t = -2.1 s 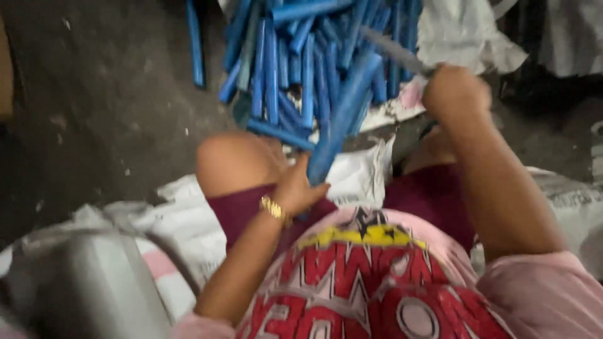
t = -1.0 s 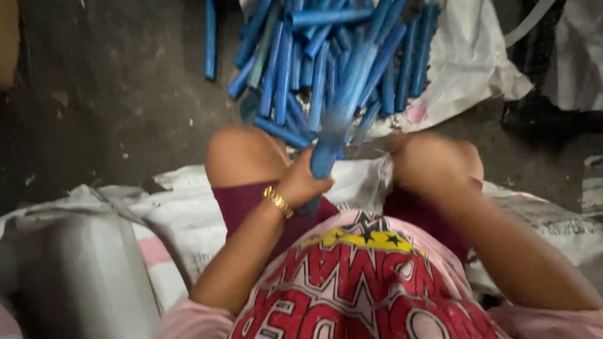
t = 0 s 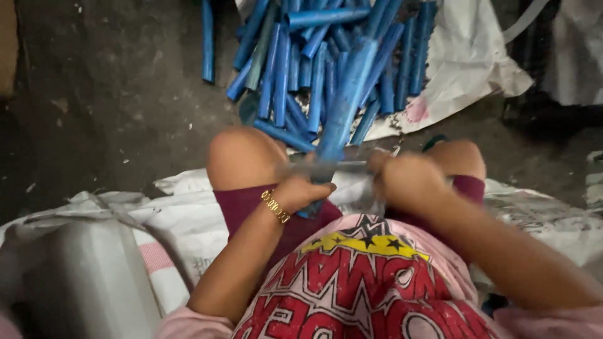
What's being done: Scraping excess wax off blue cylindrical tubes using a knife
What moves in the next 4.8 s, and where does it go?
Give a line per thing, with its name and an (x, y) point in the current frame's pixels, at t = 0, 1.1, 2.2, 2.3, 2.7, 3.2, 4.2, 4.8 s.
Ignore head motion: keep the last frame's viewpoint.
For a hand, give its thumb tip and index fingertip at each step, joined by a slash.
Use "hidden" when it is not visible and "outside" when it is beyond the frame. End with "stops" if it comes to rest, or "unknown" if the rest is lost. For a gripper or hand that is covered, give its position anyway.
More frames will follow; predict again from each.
knife: (344, 169) (402, 102) (352, 170) (341, 184) (342, 184) (371, 156) (437, 68) (472, 91)
blue cylindrical tube: (339, 122) (344, 126) (346, 117) (349, 117) (354, 120) (354, 123) (360, 127) (375, 152)
left hand: (342, 186)/(329, 156) (335, 186)/(322, 157) (340, 191)/(336, 182) (335, 198)/(337, 163) (343, 196)/(332, 165) (335, 184)/(318, 159) (334, 188)/(320, 167) (321, 142)/(339, 135)
right hand: (381, 184)/(384, 184) (423, 139)/(425, 131) (385, 190)/(387, 179) (380, 194)/(379, 185) (382, 201)/(381, 189) (399, 181)/(402, 181) (468, 100)/(471, 95) (470, 101)/(453, 115)

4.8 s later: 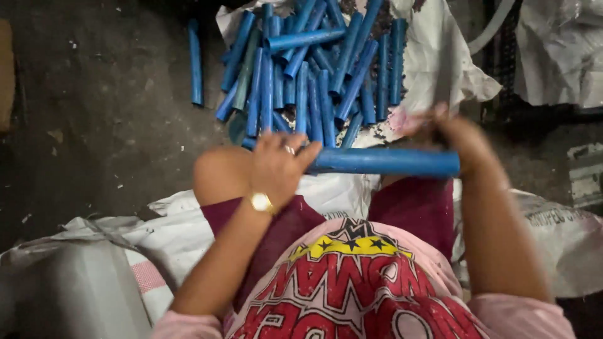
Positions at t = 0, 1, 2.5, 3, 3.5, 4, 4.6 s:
knife: (439, 99) (344, 147) (362, 120) (354, 130) (327, 175) (314, 160) (358, 129)
blue cylindrical tube: (353, 160) (310, 158) (313, 161) (303, 165) (319, 166) (305, 164) (307, 175)
left hand: (302, 154)/(319, 146) (316, 190)/(301, 169) (318, 193)/(300, 159) (313, 184)/(298, 169) (320, 198)/(301, 184) (312, 192)/(297, 162) (312, 198)/(295, 170)
right hand: (438, 107)/(425, 121) (381, 171)/(380, 170) (388, 161)/(391, 149) (390, 163)/(390, 164) (364, 194)/(365, 192) (351, 186)/(354, 170) (394, 167)/(395, 163)

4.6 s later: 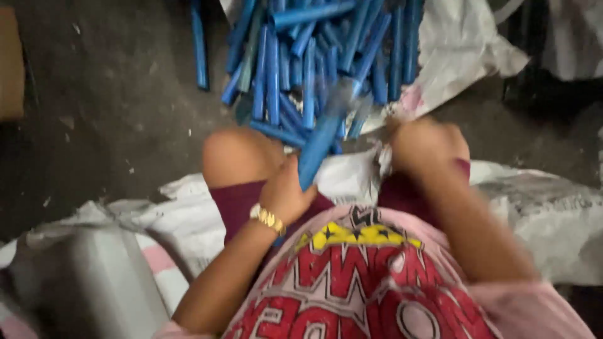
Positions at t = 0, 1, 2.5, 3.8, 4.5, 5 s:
knife: (367, 111) (401, 87) (338, 163) (374, 124) (360, 138) (512, 106)
blue cylindrical tube: (313, 160) (311, 165) (312, 165) (306, 169) (287, 161) (297, 109)
left hand: (317, 184)/(300, 156) (321, 196)/(303, 167) (317, 198)/(307, 168) (315, 200)/(302, 161) (277, 165)/(287, 136) (299, 134)/(287, 91)
right hand: (405, 151)/(406, 147) (427, 128)/(435, 124) (371, 193)/(372, 178) (408, 151)/(411, 144) (395, 168)/(393, 153) (513, 152)/(524, 162)

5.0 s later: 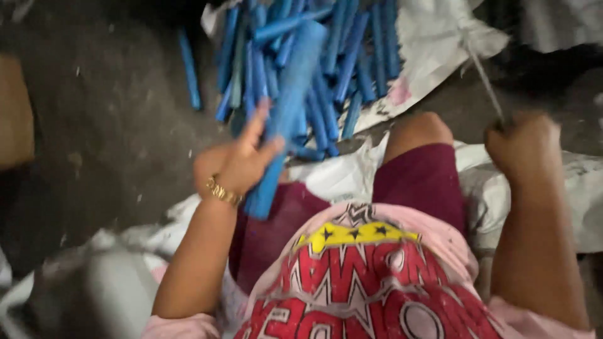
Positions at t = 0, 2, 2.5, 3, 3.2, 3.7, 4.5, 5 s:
knife: (486, 85) hidden hidden outside outside outside (360, 143) (335, 181)
blue cylindrical tube: (285, 118) (301, 73) stops
blue tube with dark wax: hidden hidden hidden outside outside (429, 101) (320, 164) (324, 156)
right hand: (494, 130)/(508, 138) (497, 164)/(505, 170) (510, 172)/(520, 178) outside outside (554, 223)/(549, 205) (399, 166)/(393, 147) (390, 182)/(378, 166)

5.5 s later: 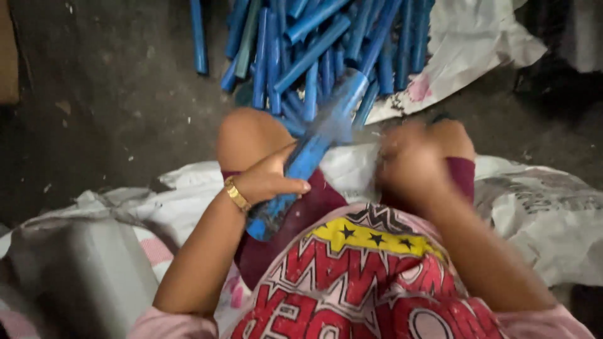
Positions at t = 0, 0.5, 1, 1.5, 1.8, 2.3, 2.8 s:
knife: (353, 135) (398, 84) (365, 119) (367, 135) (438, 83) (395, 101) (333, 174)
left hand: (309, 185)/(312, 145) (316, 185)/(313, 145) (319, 175)/(307, 145) (312, 186)/(307, 145) (309, 193)/(307, 160) (319, 185)/(308, 143) (317, 188)/(308, 139)
right hand: (398, 156)/(391, 146) (415, 140)/(423, 124) (404, 155)/(406, 147) (410, 161)/(403, 148) (454, 137)/(468, 120) (416, 153)/(423, 139) (385, 198)/(380, 171)

